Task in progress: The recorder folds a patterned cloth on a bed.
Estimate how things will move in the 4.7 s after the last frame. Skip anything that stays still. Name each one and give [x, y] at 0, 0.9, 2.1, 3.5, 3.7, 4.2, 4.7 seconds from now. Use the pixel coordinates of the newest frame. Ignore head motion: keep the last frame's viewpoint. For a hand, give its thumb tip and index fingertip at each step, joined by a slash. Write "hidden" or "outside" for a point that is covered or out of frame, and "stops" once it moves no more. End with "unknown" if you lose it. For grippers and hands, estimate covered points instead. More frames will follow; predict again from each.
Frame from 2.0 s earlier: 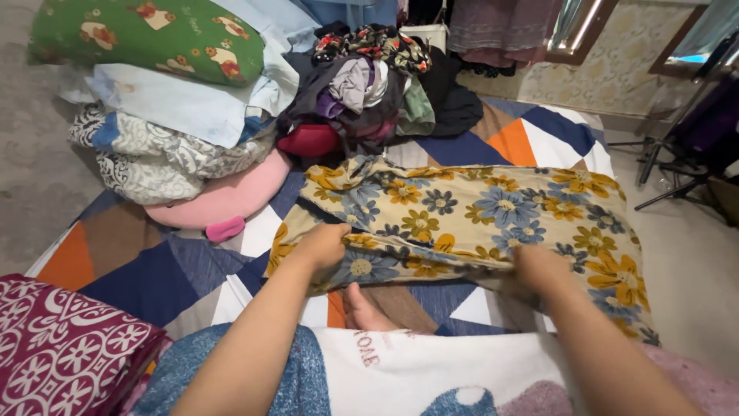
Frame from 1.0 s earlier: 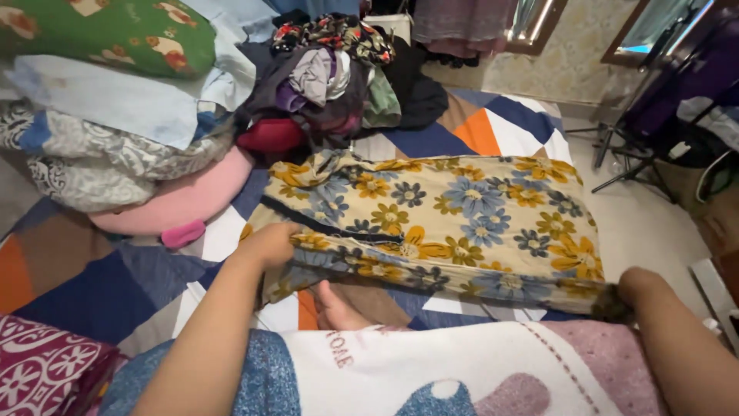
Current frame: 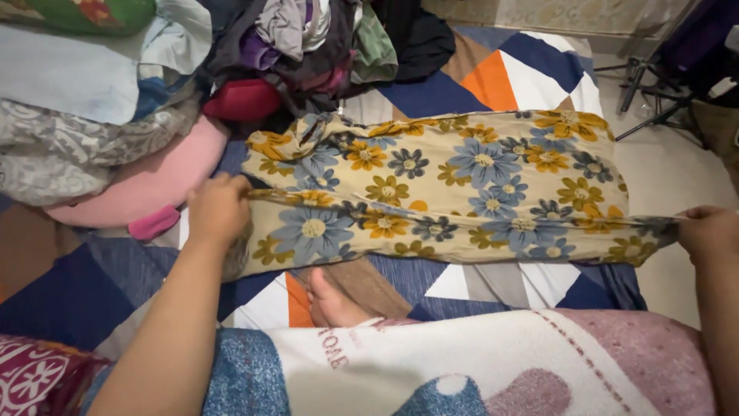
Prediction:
beige floral cloth: [433, 194] [429, 197] [422, 197] [426, 209] [430, 205] stops
left hand: [243, 200]/[246, 192] [230, 267]/[216, 264] [231, 262]/[209, 265] [269, 277]/[260, 272] [269, 279]/[259, 273] [375, 265]/[384, 241] [365, 265]/[345, 220]
right hand: [676, 220]/[679, 221] [631, 241]/[628, 226] [634, 248]/[644, 232] [591, 254]/[599, 250] [591, 242]/[596, 238] [447, 270]/[440, 226] [471, 229]/[485, 193]

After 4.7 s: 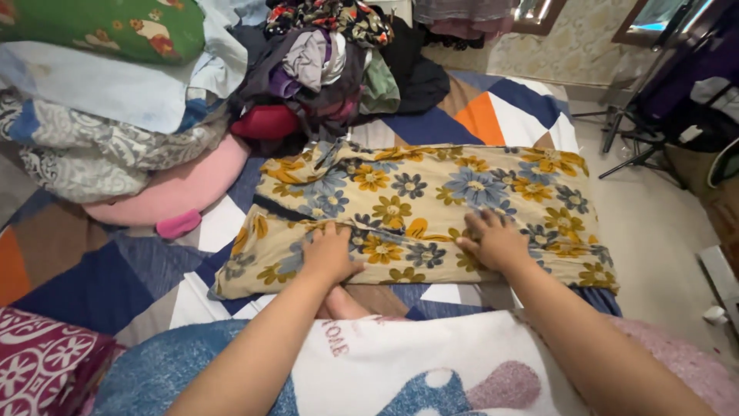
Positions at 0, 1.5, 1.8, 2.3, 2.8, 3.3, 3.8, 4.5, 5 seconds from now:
left hand: [362, 268]/[347, 229] [362, 248]/[351, 205] [321, 231]/[307, 191] [275, 225]/[277, 212] [264, 245]/[245, 242] [260, 225]/[254, 227] [253, 264]/[242, 265] [279, 231]/[273, 220] [357, 243]/[364, 214]
right hand: [459, 242]/[472, 212] [432, 224]/[441, 194] [461, 205]/[480, 180] [407, 250]/[406, 229] [409, 248]/[411, 233] [409, 246]/[411, 231] [408, 249]/[411, 233] [596, 230]/[594, 211] [611, 277]/[605, 258]

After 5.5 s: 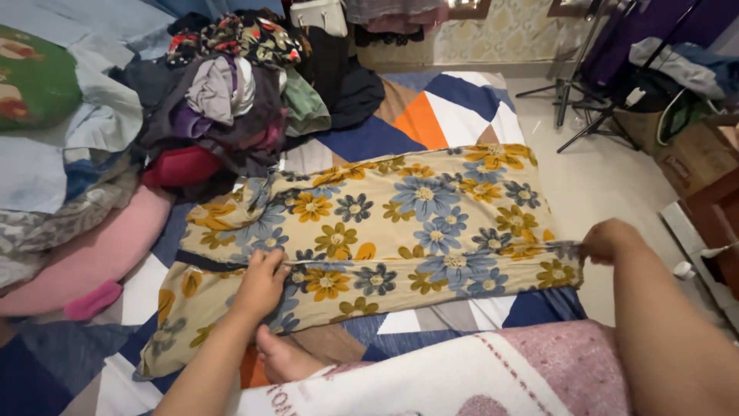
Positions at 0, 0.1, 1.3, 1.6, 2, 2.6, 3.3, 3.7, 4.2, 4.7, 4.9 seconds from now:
beige floral cloth: [375, 244] [376, 244] [381, 241] [381, 240] [379, 243] [371, 241] [371, 239] [374, 251] [382, 253] [376, 253] [385, 261]
left hand: [289, 269]/[286, 262] [289, 269]/[285, 261] [371, 299]/[379, 269] [373, 298]/[379, 266] [358, 284]/[359, 264] [377, 298]/[379, 277] [251, 271]/[236, 244] [279, 224]/[250, 187] [255, 201]/[250, 195] [185, 213]/[193, 195] [182, 259]/[189, 237]
right hand: [576, 253]/[582, 258] [581, 247]/[585, 247] [567, 238]/[558, 233] [569, 237]/[567, 235] [582, 231]/[576, 231] [515, 252]/[525, 241] [515, 231]/[516, 223] [519, 174]/[517, 141] [527, 176]/[526, 162] [579, 191]/[578, 176] [597, 211]/[589, 205]

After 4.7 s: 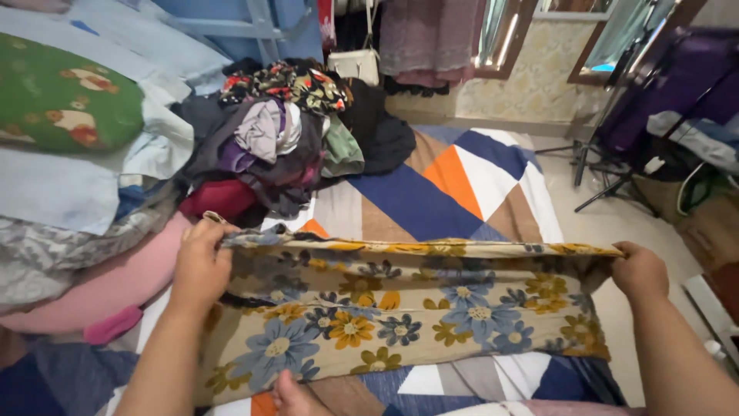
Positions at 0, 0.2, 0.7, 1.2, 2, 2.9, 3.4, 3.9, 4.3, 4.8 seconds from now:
beige floral cloth: [404, 304] [412, 315] [415, 323] [413, 296] [405, 312] [403, 319] [405, 319] [399, 319] [391, 316] [389, 330]
left hand: [224, 247]/[234, 230] [216, 295]/[225, 273] [252, 281]/[250, 272] [260, 231]/[253, 222] [215, 320]/[214, 300] [181, 326]/[174, 307] [213, 288]/[220, 284] [186, 323]/[186, 306] [195, 356]/[186, 348] [298, 339]/[290, 298]
right hand: [618, 259]/[617, 242] [638, 282]/[629, 274] [645, 269]/[631, 267] [621, 215]/[611, 207] [641, 301]/[642, 301] [634, 272]/[635, 262] [623, 249]/[622, 253] [648, 290]/[646, 288] [627, 310]/[628, 310] [497, 295]/[509, 260]

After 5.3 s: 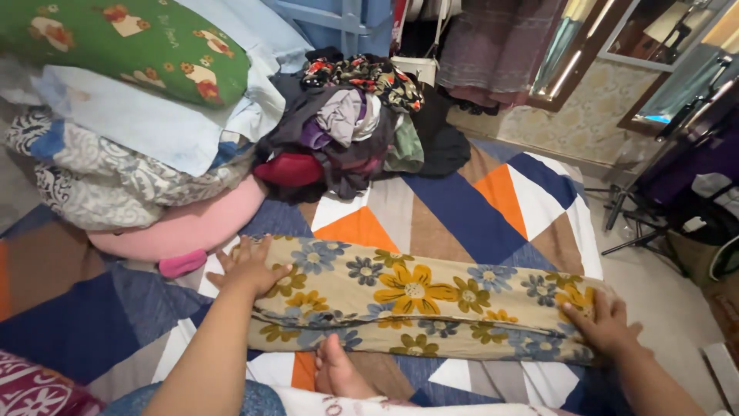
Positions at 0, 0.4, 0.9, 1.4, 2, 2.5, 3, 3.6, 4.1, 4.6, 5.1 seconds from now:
beige floral cloth: [416, 305] [422, 292] [413, 287] [408, 292] [419, 299] [420, 302] [417, 304] [415, 294] stops
left hand: [293, 272]/[266, 236] [264, 287]/[244, 283] [263, 285]/[263, 283] [262, 287]/[264, 277] [254, 285]/[240, 249] [307, 330]/[319, 306] [300, 319]/[302, 287] [333, 315]/[331, 270] [331, 312]/[330, 275] [332, 317]/[336, 266] [356, 287]/[361, 252]
right hand: [564, 307]/[596, 286] [532, 326]/[539, 287] [510, 323]/[515, 292] [528, 321]/[535, 293] [498, 317]/[505, 275] [483, 329]/[486, 289] [468, 318]/[476, 280] [442, 323]/[449, 284] [441, 321]/[448, 283] [436, 319]/[447, 277] [417, 309]/[424, 271]

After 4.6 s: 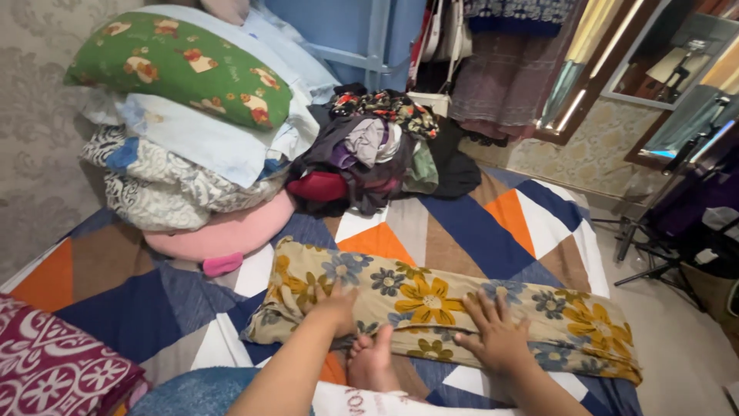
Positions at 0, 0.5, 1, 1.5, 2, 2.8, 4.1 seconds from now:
left hand: [357, 331]/[361, 283] [380, 303]/[384, 270] [291, 253]/[283, 245] [326, 247]/[321, 233] [352, 291]/[339, 258] [358, 300]/[342, 267] [394, 293]/[390, 288]
right hand: [455, 338]/[465, 297] [437, 328]/[443, 291] [483, 309]/[501, 288] [479, 306]/[500, 283] [499, 309]/[513, 286] [540, 326]/[551, 301] [557, 368]/[566, 362]

